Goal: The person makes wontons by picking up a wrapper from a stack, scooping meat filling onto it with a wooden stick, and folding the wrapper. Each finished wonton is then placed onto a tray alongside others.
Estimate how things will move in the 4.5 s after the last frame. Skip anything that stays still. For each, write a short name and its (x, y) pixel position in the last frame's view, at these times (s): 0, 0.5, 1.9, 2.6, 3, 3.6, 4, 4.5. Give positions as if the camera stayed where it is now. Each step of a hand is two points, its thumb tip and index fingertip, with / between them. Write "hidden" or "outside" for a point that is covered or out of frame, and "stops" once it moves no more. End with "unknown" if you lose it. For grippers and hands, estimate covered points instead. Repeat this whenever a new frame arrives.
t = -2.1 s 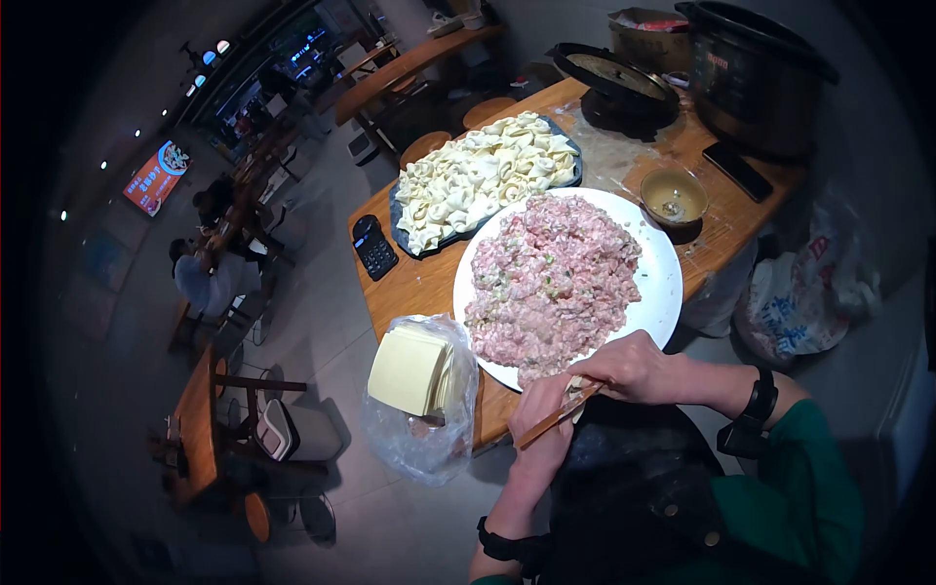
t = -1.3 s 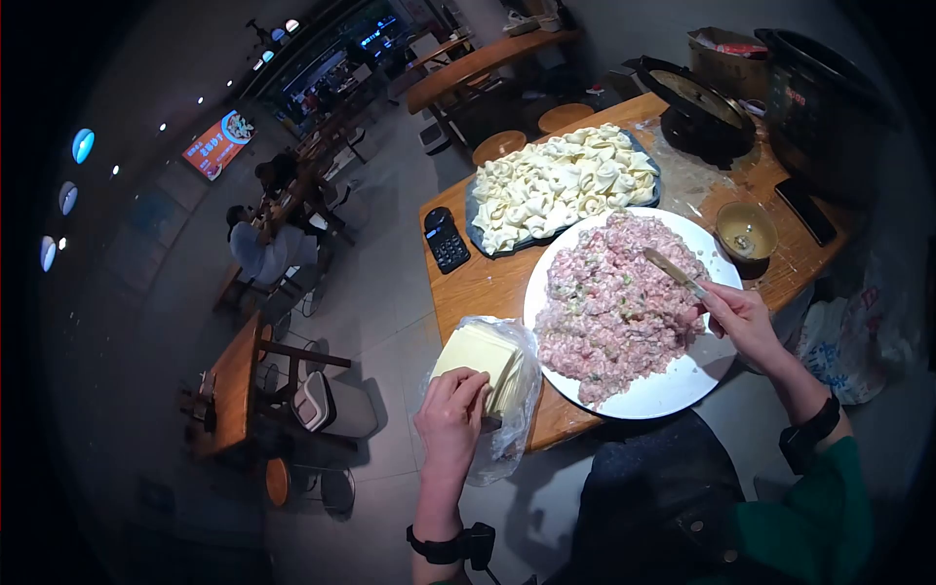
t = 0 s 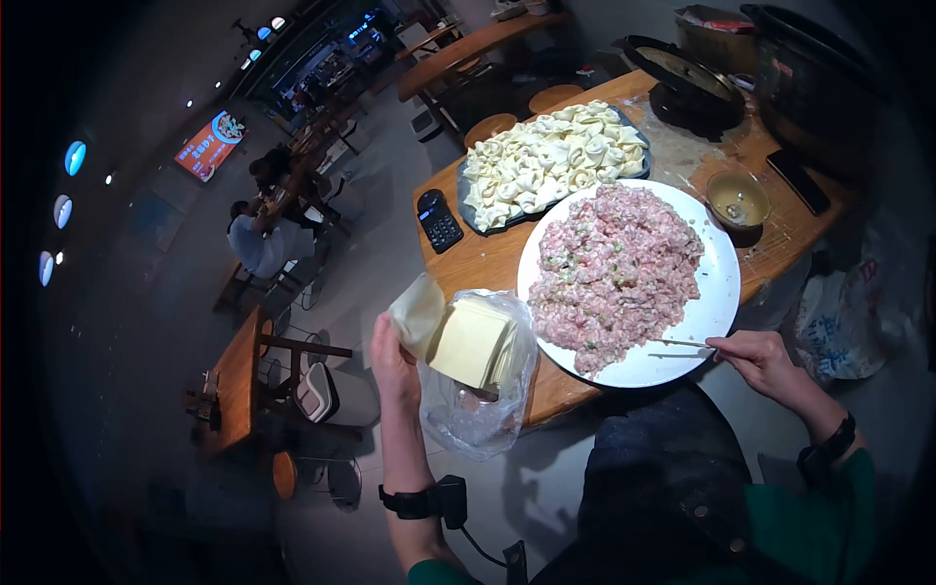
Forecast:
flat wooden stick: (682, 344) (679, 330) (686, 335) (655, 412) (643, 388) (656, 383) (718, 291) (684, 277)
pale wonton wrapper: (417, 313) (538, 417) (629, 418) (614, 424) (593, 402) (595, 389) (586, 386) (612, 383)
left hand: (390, 319)/(401, 306) (510, 423)/(521, 390) (604, 405)/(622, 398) (582, 416)/(610, 406) (545, 395)/(575, 360) (569, 396)/(574, 341) (561, 370)/(561, 354) (599, 365)/(607, 353)
right hand: (727, 355)/(711, 343) (724, 346)/(698, 332) (731, 354)/(707, 339) (703, 410)/(684, 397) (672, 394)/(642, 384) (668, 395)/(644, 389) (752, 305)/(746, 293) (723, 287)/(721, 291)

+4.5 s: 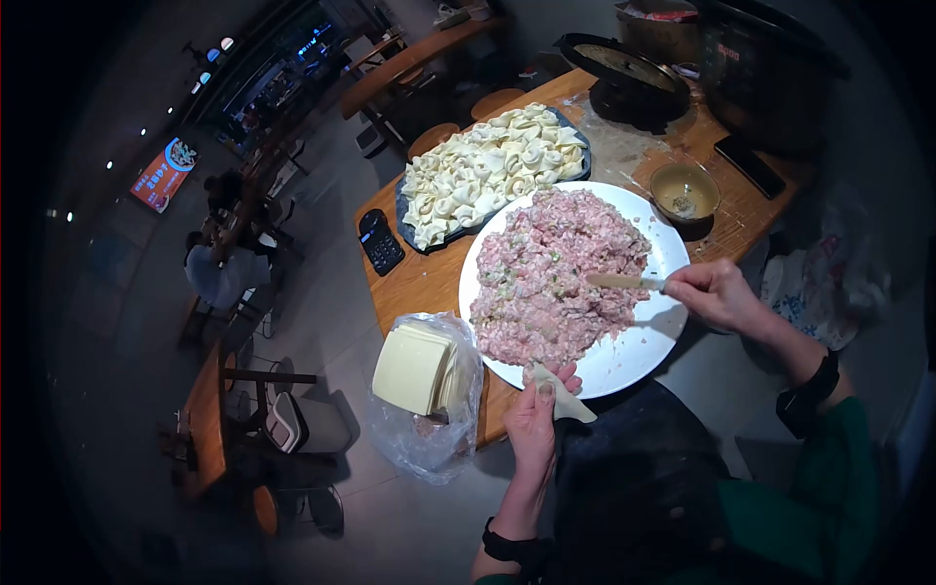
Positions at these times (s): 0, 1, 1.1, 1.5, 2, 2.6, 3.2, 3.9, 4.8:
flat wooden stick: (627, 282) (543, 417) (544, 412) (529, 165) (634, 314) (644, 332) (646, 328) (631, 326) (633, 359)
pale wonton wrapper: (409, 370) (409, 370) (409, 370) (409, 370) (407, 364) (389, 355) (512, 448) (560, 454) (601, 421)
left hand: (546, 382)/(554, 367) (561, 398)/(560, 380) (558, 393)/(558, 369) (422, 394)/(418, 377) (410, 393)/(406, 391) (365, 356)/(373, 359) (492, 458)/(498, 422) (542, 453)/(553, 432) (575, 408)/(596, 394)
right hand: (671, 289)/(670, 292) (585, 386)/(573, 379) (579, 373)/(584, 369) (542, 204)/(555, 179) (666, 326)/(649, 319) (682, 344)/(666, 335) (694, 337)/(674, 328) (682, 332)/(654, 322) (682, 371)/(657, 356)

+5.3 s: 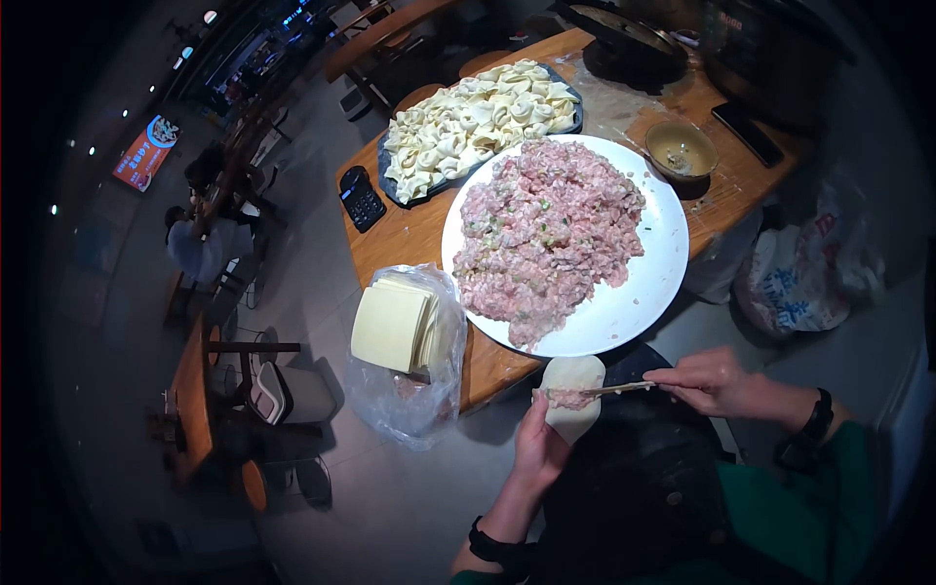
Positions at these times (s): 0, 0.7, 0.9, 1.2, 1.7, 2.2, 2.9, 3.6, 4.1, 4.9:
flat wooden stick: (614, 389) (589, 356) (601, 350) (603, 350) (689, 180) (587, 305) (590, 310) (529, 85) (612, 259) (646, 264)
pale wonton wrapper: (570, 396) (535, 383) (525, 377) (528, 365) (528, 358) (559, 352) (558, 351) hidden hidden hidden
pale wonton wrapper: (389, 326) (389, 326) (389, 326) (389, 326) (389, 326) (389, 326) (389, 326) (389, 326) (389, 326) (365, 350)
left hand: (539, 390)/(568, 376) (493, 378)/(528, 344) (486, 370)/(505, 327) (513, 386)/(504, 324) (501, 346)/(511, 326) (544, 339)/(549, 319) (533, 343)/(536, 326) (494, 351)/(479, 317) (390, 350)/(387, 342) (316, 379)/(341, 341)
right hand: (669, 382)/(650, 372) (629, 363)/(590, 357) (621, 357)/(594, 356) (620, 361)/(591, 356) (733, 205)/(724, 192) (642, 303)/(638, 308) (582, 338)/(575, 315) (537, 122)/(547, 110) (649, 277)/(631, 266) (696, 283)/(676, 267)

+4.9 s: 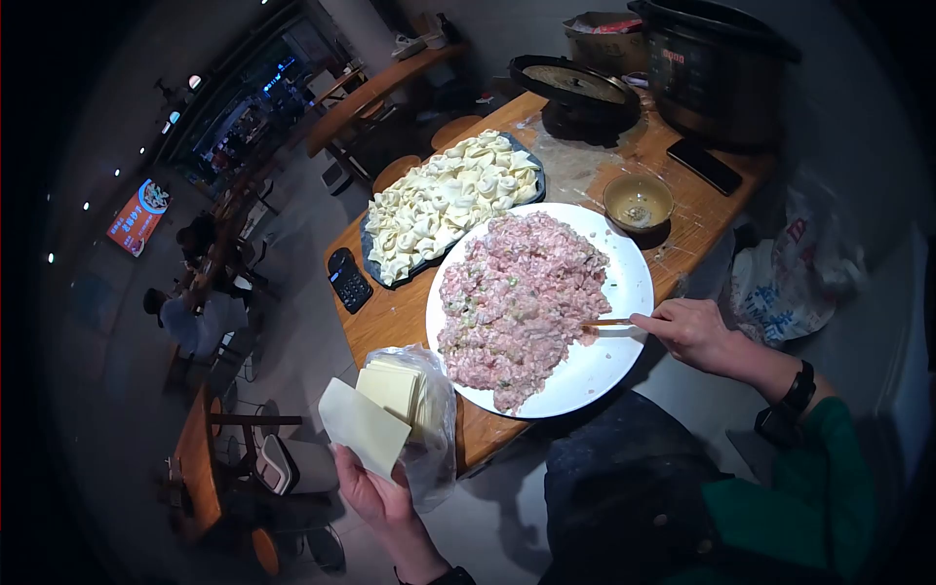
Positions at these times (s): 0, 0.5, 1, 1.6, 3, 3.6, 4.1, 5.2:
flat wooden stick: (610, 322) (604, 326) (599, 331) (611, 343) (565, 417) (574, 409) (649, 217) (534, 423)
pale wonton wrapper: (364, 426) (530, 473) (551, 459) (576, 438) (520, 441) (520, 422) (531, 420) (549, 420)
left hand: (324, 452)/(343, 419) (504, 468)/(520, 454) (527, 455)/(543, 442) (546, 428)/(564, 413) (462, 443)/(491, 404) (499, 420)/(490, 392) (501, 414)/(502, 395) (534, 408)/(534, 398)
right hand: (660, 330)/(638, 320) (651, 332)/(624, 323) (648, 334)/(619, 328) (668, 352)/(638, 341) (602, 417)/(565, 417) (604, 414)/(576, 411) (680, 220)/(671, 214) (559, 397)/(545, 384)

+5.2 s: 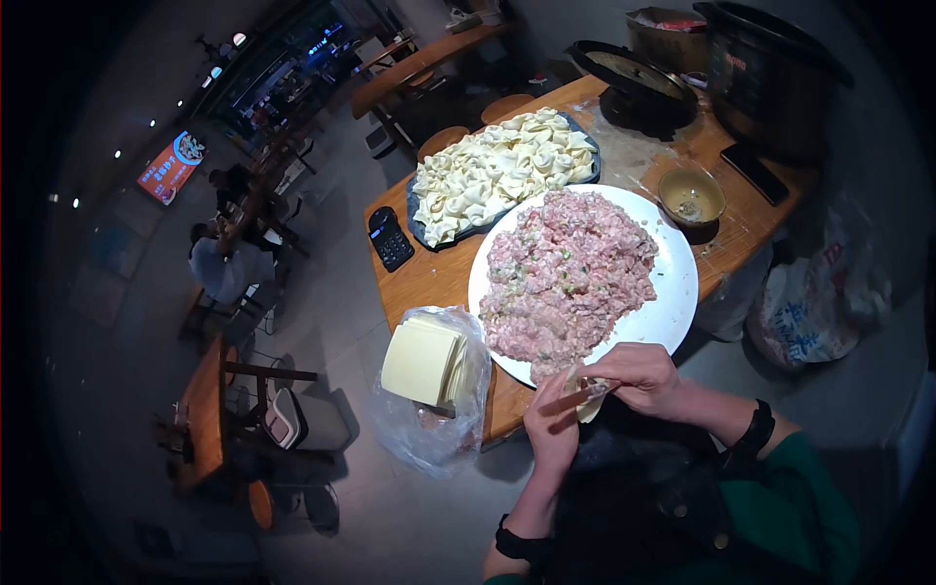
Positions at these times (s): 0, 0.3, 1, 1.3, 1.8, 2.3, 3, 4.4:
flat wooden stick: (575, 398) (563, 382) (636, 288) (657, 315) (660, 322) (665, 297) (667, 318) (628, 405)
pale wonton wrapper: (588, 398) (589, 375) hidden hidden hidden hidden hidden hidden
pale wonton wrapper: (418, 361) (418, 361) (418, 361) (420, 352) (407, 346) (492, 413) (533, 452) (605, 424)
left hand: (573, 385)/(575, 374) (574, 386)/(574, 353) (418, 384)/(416, 377) (414, 378)/(413, 369) (381, 355)/(384, 354) (451, 412)/(465, 387) (516, 457)/(526, 432) (578, 411)/(600, 400)
right hand: (602, 375)/(591, 359) (594, 354)/(605, 347) (669, 306)/(652, 295) (690, 329)/(675, 322) (694, 334)/(681, 326) (710, 314)/(692, 301) (712, 326)/(686, 313) (688, 421)/(653, 407)

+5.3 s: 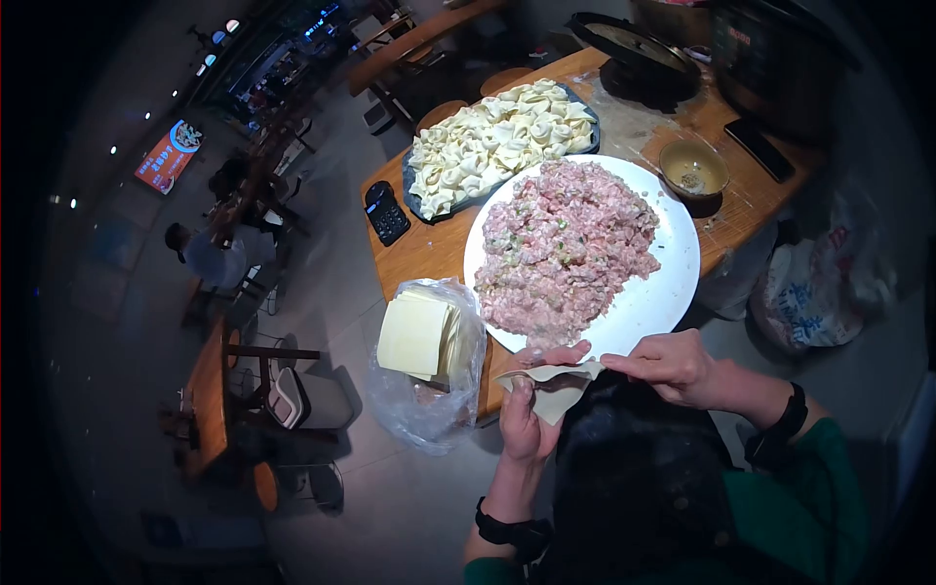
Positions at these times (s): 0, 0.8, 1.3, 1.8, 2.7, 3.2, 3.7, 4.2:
flat wooden stick: (604, 363) (635, 335) (689, 183) (602, 331) (522, 244) (596, 253) (649, 303) (582, 334)
pale wonton wrapper: (551, 388) (527, 370) (568, 374) (563, 369) (538, 284) hidden hidden hidden
pale wonton wrapper: (412, 335) (412, 335) (412, 335) (412, 335) (412, 335) (412, 335) (412, 320) (350, 329)
left hand: (524, 380)/(551, 352) (499, 360)/(502, 341) (550, 357)/(555, 343) (535, 347)/(534, 324) (539, 352)/(529, 316) (415, 363)/(413, 351) (399, 342)/(398, 336) (327, 331)/(334, 322)
right hand: (637, 372)/(604, 360) (683, 340)/(674, 329) (719, 198)/(719, 201) (606, 379)/(609, 355) (552, 263)/(556, 254) (635, 273)/(617, 254) (689, 317)/(676, 305) (642, 345)/(613, 333)

